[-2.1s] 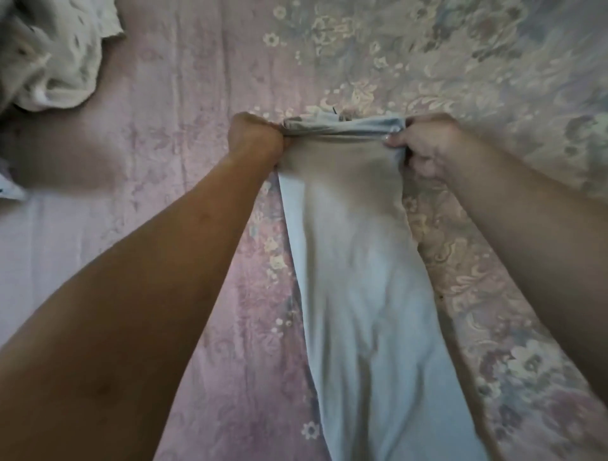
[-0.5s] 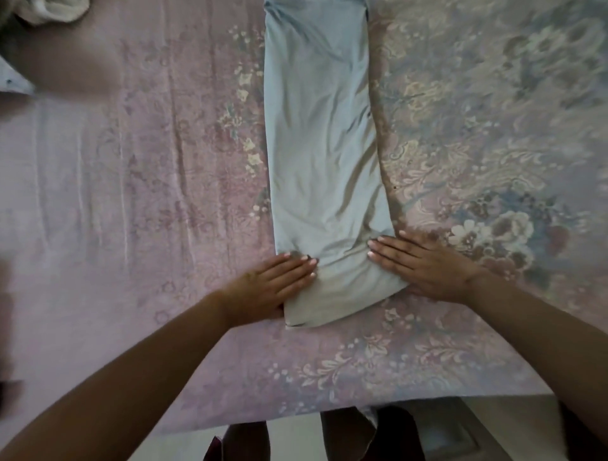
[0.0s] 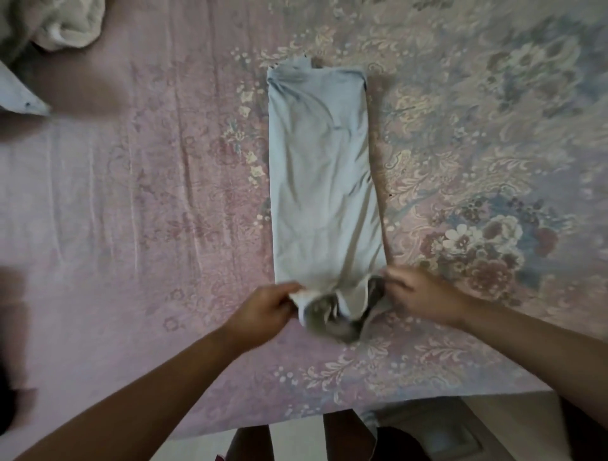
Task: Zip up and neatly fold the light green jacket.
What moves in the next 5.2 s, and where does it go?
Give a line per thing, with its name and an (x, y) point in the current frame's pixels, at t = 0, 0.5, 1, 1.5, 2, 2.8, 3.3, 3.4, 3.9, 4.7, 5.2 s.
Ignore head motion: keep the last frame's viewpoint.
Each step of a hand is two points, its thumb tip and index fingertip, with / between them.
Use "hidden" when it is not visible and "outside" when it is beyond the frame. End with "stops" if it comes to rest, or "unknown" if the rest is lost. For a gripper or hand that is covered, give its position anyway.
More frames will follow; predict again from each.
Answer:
light green jacket: (325, 200) (321, 177) (318, 169) (316, 171) (318, 170) (320, 167) (319, 204) (318, 206) (320, 193) (318, 189) (318, 199)
left hand: (297, 286)/(312, 286) (290, 218)/(289, 224) (293, 224)/(275, 224) (276, 220)/(250, 209) (284, 167)/(263, 156) (294, 253)/(296, 240) (253, 187)/(276, 201) (265, 206)/(277, 223) (272, 174)/(268, 194) (269, 127)/(258, 137) (314, 153)/(309, 136)
right hand: (375, 281)/(370, 291) (366, 236)/(368, 232) (362, 215)/(369, 216) (344, 218)/(355, 211) (361, 193)/(373, 185) (363, 248)/(358, 230) (368, 182)/(360, 194) (358, 211)/(361, 215) (363, 175)/(363, 182) (375, 146)/(379, 157) (329, 148)/(335, 138)

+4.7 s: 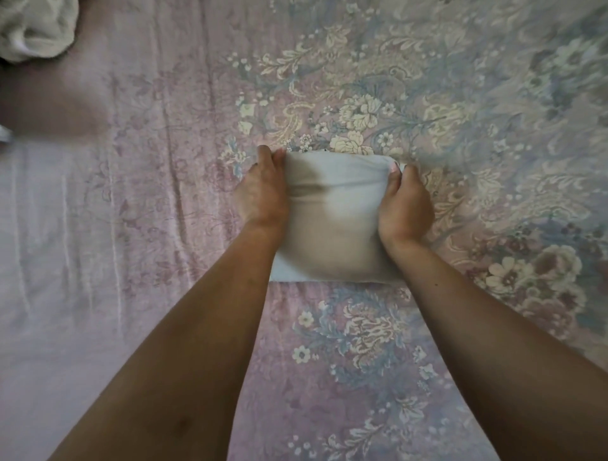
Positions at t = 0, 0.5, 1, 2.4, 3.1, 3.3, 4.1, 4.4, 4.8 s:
light green jacket: (334, 217) (333, 227) (335, 218) (300, 265) hidden hidden outside outside outside
left hand: (275, 147)/(262, 158) (329, 175)/(322, 154) (312, 162)/(307, 139) (255, 288)/(277, 267) unknown
right hand: (402, 166)/(405, 177) (346, 168)/(352, 155) (336, 209)/(340, 172) (351, 282)/(343, 259) unknown

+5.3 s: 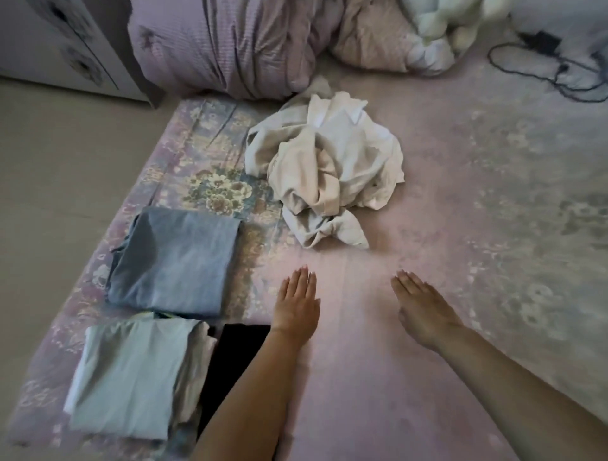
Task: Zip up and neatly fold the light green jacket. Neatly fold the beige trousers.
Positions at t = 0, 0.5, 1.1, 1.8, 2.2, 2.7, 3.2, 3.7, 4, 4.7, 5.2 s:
beige trousers: (333, 162) (333, 162) (348, 192) (541, 148) outside outside hidden hidden outside outside hidden
left hand: (317, 289)/(308, 266) (331, 293)/(306, 271) (329, 295)/(313, 273) unknown
right hand: (400, 300)/(392, 267) (348, 245)/(351, 213) (406, 237)/(404, 237) unknown

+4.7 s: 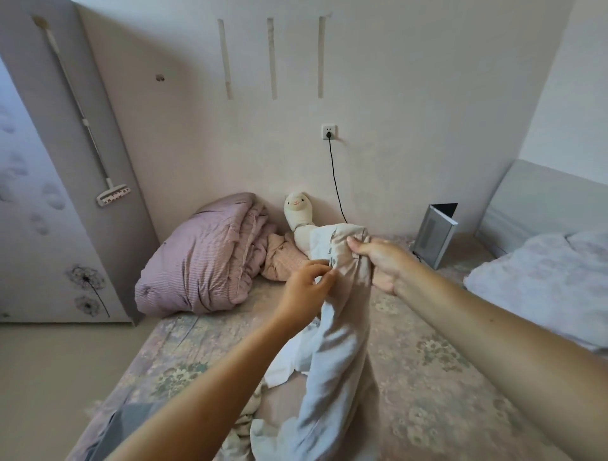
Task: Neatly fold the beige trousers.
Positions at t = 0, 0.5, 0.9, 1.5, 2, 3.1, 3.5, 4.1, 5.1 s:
beige trousers: (334, 342) (360, 323) (379, 264) (395, 288) (391, 280) (412, 369) (387, 430) (379, 434) (374, 425)
left hand: (333, 268)/(338, 281) (309, 251)/(316, 260) (336, 251)/(317, 233) (296, 188)/(295, 215) (331, 133)/(341, 171) (353, 275)/(350, 298) (348, 378)/(340, 400) (330, 374)/(319, 380) (325, 399)/(335, 408)
right hand: (341, 242)/(339, 246) (391, 190)/(381, 184) (427, 89)/(409, 88) (514, 114)/(485, 106) (544, 158)/(506, 155) (463, 274)/(473, 283) (424, 374)/(429, 381) (385, 370)/(391, 359) (341, 399)/(341, 393)

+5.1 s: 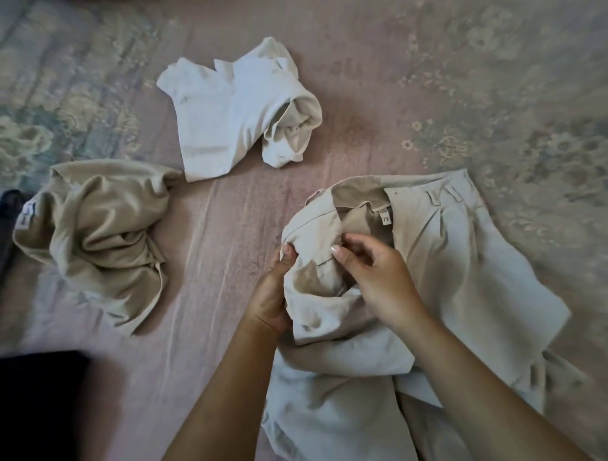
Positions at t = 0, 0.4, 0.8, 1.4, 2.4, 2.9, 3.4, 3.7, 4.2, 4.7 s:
beige trousers: (399, 318) (393, 334) (389, 331) (380, 286) (384, 287) (389, 284) (386, 292) (387, 303) stops
left hand: (295, 238)/(317, 247) (289, 234)/(300, 240) (282, 233)/(284, 254) (272, 160)/(250, 167) (355, 190)/(347, 175) (361, 163)/(363, 154) (380, 280)/(387, 257) (380, 288)/(388, 268) (382, 290)/(387, 270) (378, 290)/(379, 275)
right hand: (332, 249)/(335, 234) (334, 244)/(336, 233) (354, 243)/(355, 235) (360, 149)/(355, 132) (391, 210)/(396, 202) (438, 187)/(433, 175) (443, 236)/(482, 209) (404, 260)/(393, 254) (386, 268)/(393, 264) (396, 254)/(390, 244)

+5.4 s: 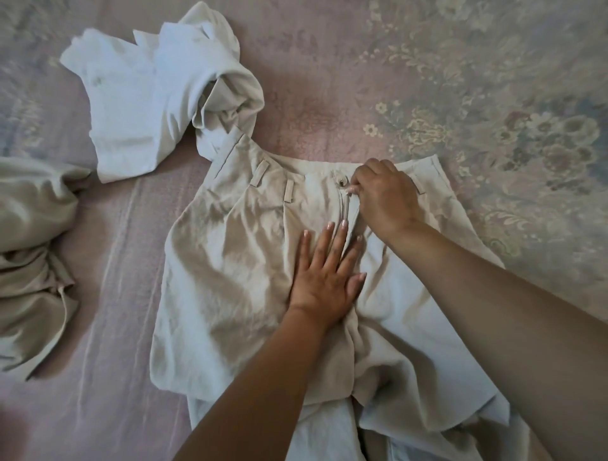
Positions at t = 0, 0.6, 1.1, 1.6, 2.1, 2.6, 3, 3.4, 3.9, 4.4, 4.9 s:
beige trousers: (344, 309) (345, 300) (348, 298) (348, 298) (351, 299) (368, 363) hidden hidden hidden hidden hidden
left hand: (359, 272)/(352, 238) (330, 185)/(326, 177) (342, 191)/(342, 180) (332, 174)/(323, 166) (350, 176)/(348, 183) (388, 243)/(399, 263) unknown
right hand: (360, 199)/(356, 191) (362, 184)/(374, 166) (363, 185)/(367, 174) (356, 183)/(356, 197) (367, 190)/(362, 203) (392, 275)/(387, 261) unknown

